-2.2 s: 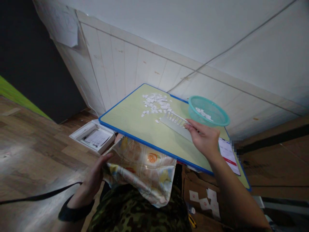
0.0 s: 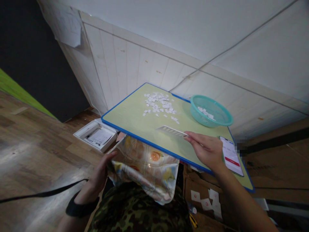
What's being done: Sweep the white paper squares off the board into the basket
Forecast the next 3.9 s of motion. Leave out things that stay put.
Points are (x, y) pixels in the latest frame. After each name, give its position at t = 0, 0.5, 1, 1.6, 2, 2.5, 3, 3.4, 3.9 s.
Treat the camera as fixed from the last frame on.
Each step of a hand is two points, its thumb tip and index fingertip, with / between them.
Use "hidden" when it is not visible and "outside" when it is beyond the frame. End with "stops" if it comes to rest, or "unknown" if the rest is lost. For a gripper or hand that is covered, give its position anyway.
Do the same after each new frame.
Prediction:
white slotted plastic scraper: (173, 133) (170, 141) (170, 146) (170, 116) (184, 120) (189, 126) (181, 117) (190, 118) (176, 112)
right hand: (189, 139)/(185, 134) (189, 151)/(184, 145) (189, 151)/(185, 144) (182, 119)/(178, 115) (196, 124)/(194, 118) (202, 127)/(200, 122) (192, 117)/(189, 112) (201, 117)/(199, 112) (185, 112)/(182, 107)

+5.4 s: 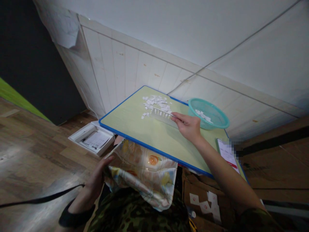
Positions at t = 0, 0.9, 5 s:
white slotted plastic scraper: (164, 117) (162, 126) (162, 148)
right hand: (174, 118)/(171, 115) (175, 128)/(172, 123) (182, 155)/(176, 152)

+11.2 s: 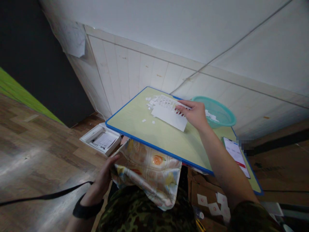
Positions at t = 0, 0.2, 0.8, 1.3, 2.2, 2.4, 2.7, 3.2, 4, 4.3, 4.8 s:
white slotted plastic scraper: (169, 113) (167, 111) (165, 110) (168, 116) (168, 117) (169, 117) (171, 115) (170, 117) (169, 119) (169, 122) (170, 127)
right hand: (178, 107)/(177, 102) (174, 105)/(173, 100) (170, 103)/(169, 99) (176, 110)/(174, 105) (176, 112)/(174, 107) (177, 111)/(175, 106) (179, 110)/(177, 105) (178, 112)/(176, 107) (179, 117)/(177, 112) (179, 119)/(177, 114) (181, 125)/(177, 120)

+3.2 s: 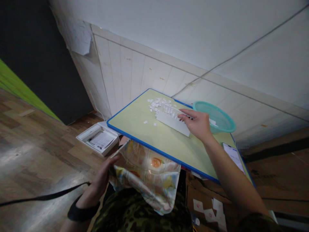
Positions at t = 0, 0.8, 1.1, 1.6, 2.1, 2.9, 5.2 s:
white slotted plastic scraper: (173, 120) (172, 122) (172, 125) (174, 131) (185, 135) (191, 123) (167, 146)
right hand: (181, 116)/(179, 111) (182, 120)/(180, 115) (183, 123)/(180, 118) (185, 129)/(181, 124) (198, 133)/(193, 127) (201, 119)/(201, 114) (185, 155)/(178, 150)

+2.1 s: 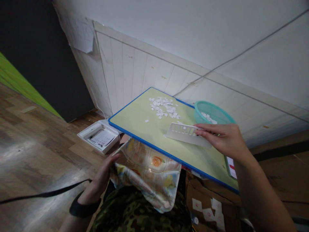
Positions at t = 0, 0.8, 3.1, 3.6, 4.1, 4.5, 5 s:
white slotted plastic scraper: (187, 134) (193, 123) (168, 145) (170, 147) (176, 144) (190, 130) (172, 146)
right hand: (200, 132)/(195, 127) (203, 119)/(203, 113) (186, 155)/(180, 149) (187, 152)/(181, 147) (188, 142)/(186, 138) (206, 127)/(204, 123) (190, 154)/(185, 149)

